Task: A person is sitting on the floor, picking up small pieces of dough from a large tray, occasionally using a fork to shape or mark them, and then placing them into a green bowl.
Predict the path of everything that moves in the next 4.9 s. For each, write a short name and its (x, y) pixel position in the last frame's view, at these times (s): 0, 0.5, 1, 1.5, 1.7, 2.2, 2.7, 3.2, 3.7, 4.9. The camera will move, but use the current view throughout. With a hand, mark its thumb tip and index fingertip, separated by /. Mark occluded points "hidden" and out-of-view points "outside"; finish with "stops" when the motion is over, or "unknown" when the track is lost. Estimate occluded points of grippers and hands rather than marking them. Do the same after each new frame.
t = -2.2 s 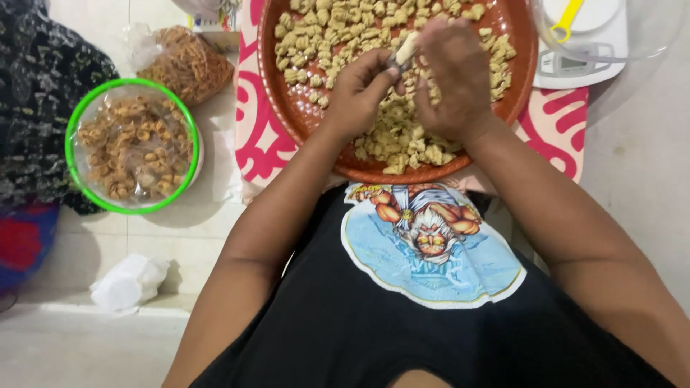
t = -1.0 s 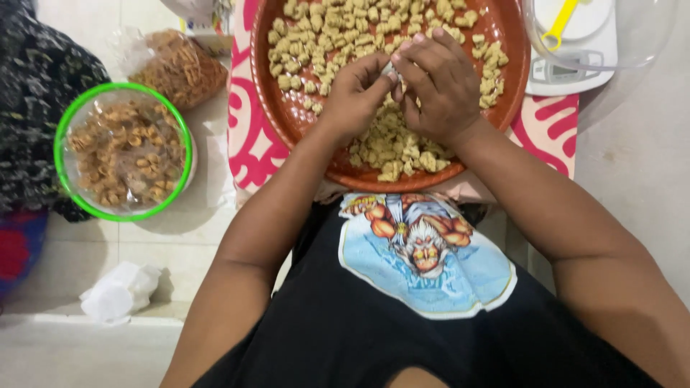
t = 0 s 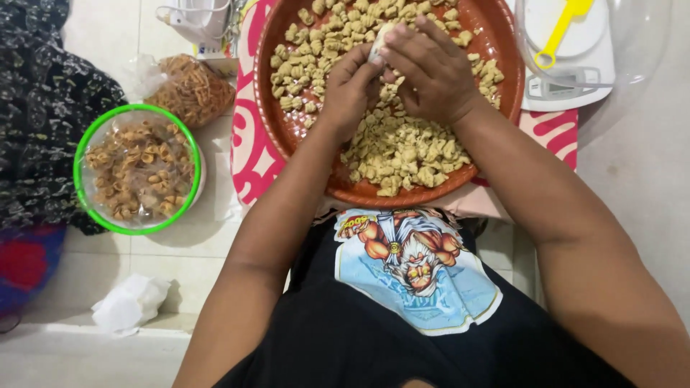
metal fork: (374, 58) (379, 58) (389, 68) (383, 61) (389, 70) hidden hidden hidden (380, 83) (366, 20)
small pale dough piece: (384, 38) (390, 38) (390, 39) (389, 40) (394, 48) (400, 74) (397, 88) (394, 78) (386, 80) outside
left hand: (376, 62)/(386, 56) (383, 61)/(393, 55) (390, 72)/(401, 66) (382, 63)/(391, 59) (383, 62)/(397, 57) (394, 85)/(399, 84) (397, 98)/(390, 95) (395, 89)/(388, 89) (403, 84)/(374, 92) (372, 12)/outside
right hand: (399, 66)/(380, 50) (400, 61)/(391, 51) (389, 72)/(389, 48) (422, 55)/(419, 14) (419, 56)/(401, 26) (413, 68)/(409, 65) (407, 91)/(402, 79) (407, 85)/(403, 68) (399, 79)/(392, 31) (396, 73)/(381, 43)

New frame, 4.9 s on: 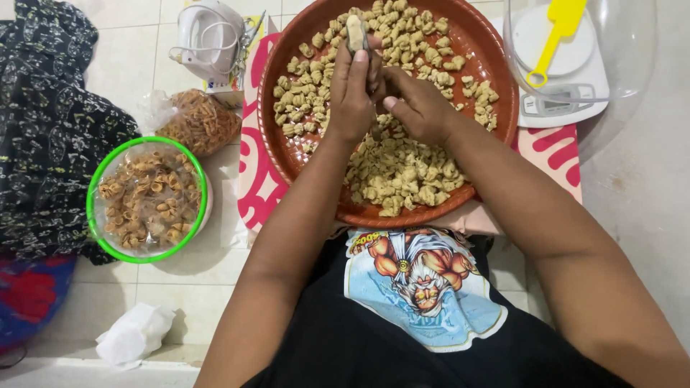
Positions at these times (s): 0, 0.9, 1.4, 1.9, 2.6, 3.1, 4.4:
metal fork: (360, 60) (405, 65) stops
small pale dough piece: (355, 30) (367, 44) (363, 45) (359, 42) (361, 39) (351, 37) (343, 32)
left hand: (365, 54)/(382, 40) (379, 62)/(354, 30) (370, 54)/(355, 37) (355, 46)/(352, 39) (363, 52)/(356, 43) (350, 47)/(349, 36) (341, 45)/(346, 29)
right hand: (389, 104)/(375, 80) (426, 79)/(422, 71) (425, 79)/(422, 76) (428, 76)/(426, 75) (428, 75)/(425, 73) (428, 77)/(424, 71) (423, 84)/(418, 73)

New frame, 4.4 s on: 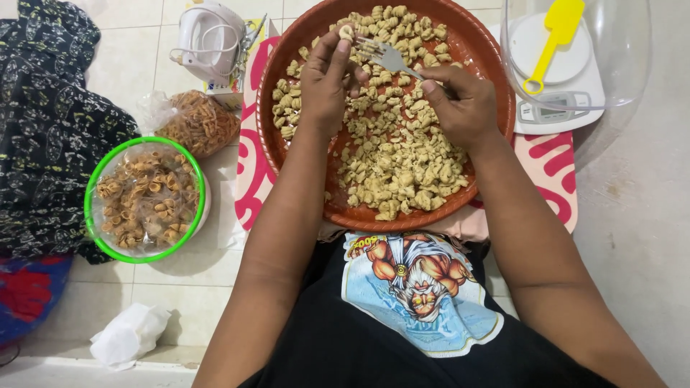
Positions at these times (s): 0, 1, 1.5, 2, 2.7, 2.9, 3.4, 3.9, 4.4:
metal fork: (410, 71) (412, 67) (417, 65) (426, 57) (474, 63) (479, 66) (448, 94) (469, 116) (454, 116)
small pale dough piece: (346, 32) (348, 37) (351, 38) (354, 45) (322, 154) hidden hidden hidden hidden
small pale dough piece: hidden hidden hidden hidden hidden hidden hidden (401, 124) (399, 97)
left hand: (343, 45)/(349, 30) (344, 47)/(355, 48) (347, 48)/(356, 46) (354, 52)/(357, 52) (342, 145)/(338, 142) (382, 161)/(378, 152) (383, 171)/(389, 166) (396, 124)/(396, 124) (387, 97)/(391, 94)
right hand: (425, 86)/(420, 75) (427, 81)/(426, 69) (432, 78)/(432, 66) (442, 71)/(439, 61) (470, 69)/(487, 41) (475, 68)/(475, 51) (431, 91)/(435, 66) (528, 74)/(486, 90) (405, 107)/(414, 88)

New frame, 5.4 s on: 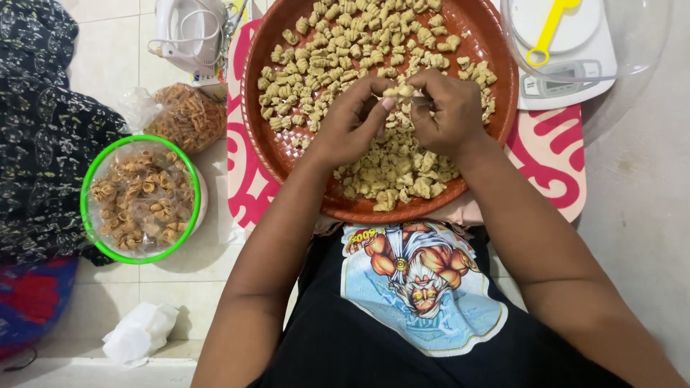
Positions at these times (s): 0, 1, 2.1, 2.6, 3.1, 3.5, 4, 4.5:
metal fork: (420, 101) (421, 108) (427, 112) (430, 111) (436, 107) (426, 113) stops
small pale dough piece: (399, 93) (404, 105) (401, 98) (407, 106) (425, 104) (400, 104) (402, 103) (398, 98)
right hand: (417, 97)/(407, 93) (410, 105)/(406, 105) (406, 98)/(408, 98) (410, 106)/(412, 101) (425, 98)/(421, 104) (404, 97)/(405, 103) (409, 99)/(403, 103) (404, 96)/(406, 90)

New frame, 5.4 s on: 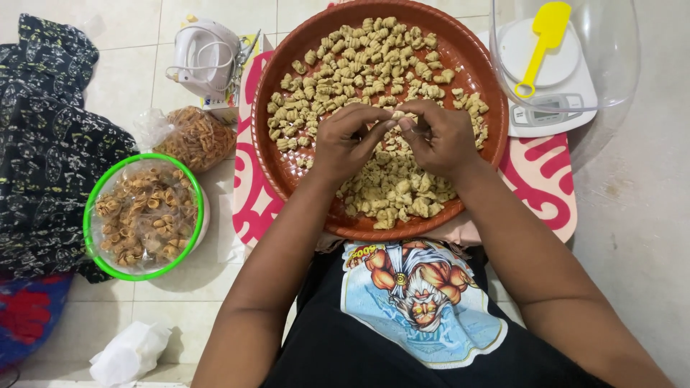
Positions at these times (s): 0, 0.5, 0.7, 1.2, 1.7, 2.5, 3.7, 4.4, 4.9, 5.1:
metal fork: (423, 133) (423, 135) (424, 136) (419, 144) (417, 153) (420, 134) (419, 152) (414, 157) (426, 142) (424, 143)
small pale dough piece: (397, 115) (395, 114) (395, 116) (393, 122) (389, 135) (394, 117) (393, 123) (387, 126) (394, 117) (392, 115)
left hand: (390, 118)/(390, 114) (383, 117)/(385, 113) (381, 123)/(381, 124) (391, 128)/(387, 132) (384, 136)/(386, 141) (387, 120)/(388, 112) (386, 123)/(394, 122) (383, 125)/(388, 123) stops
right hand: (401, 115)/(398, 108) (402, 116)/(403, 108) (403, 116)/(406, 108) (400, 122)/(395, 116) (397, 132)/(389, 127) (401, 119)/(405, 110) (402, 128)/(396, 120) (397, 128)/(389, 120) (402, 117)/(402, 109) (400, 120)/(399, 109)

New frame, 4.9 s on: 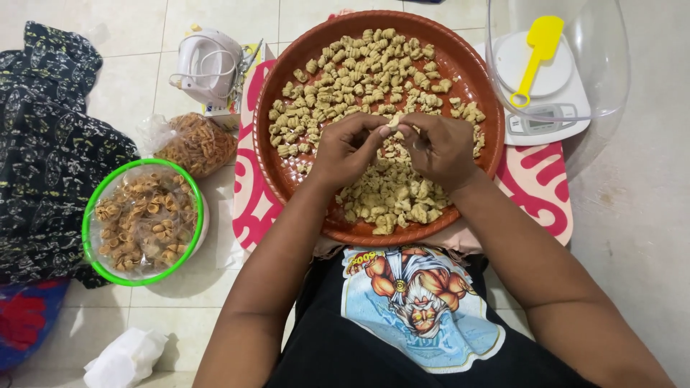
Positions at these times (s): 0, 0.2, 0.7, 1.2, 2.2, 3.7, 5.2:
right hand: (401, 124)/(401, 117) (399, 128)/(399, 117) (404, 124)/(397, 124) (406, 130)/(398, 133) (401, 124)/(399, 115) (403, 119)/(392, 115) (396, 133)/(387, 120)

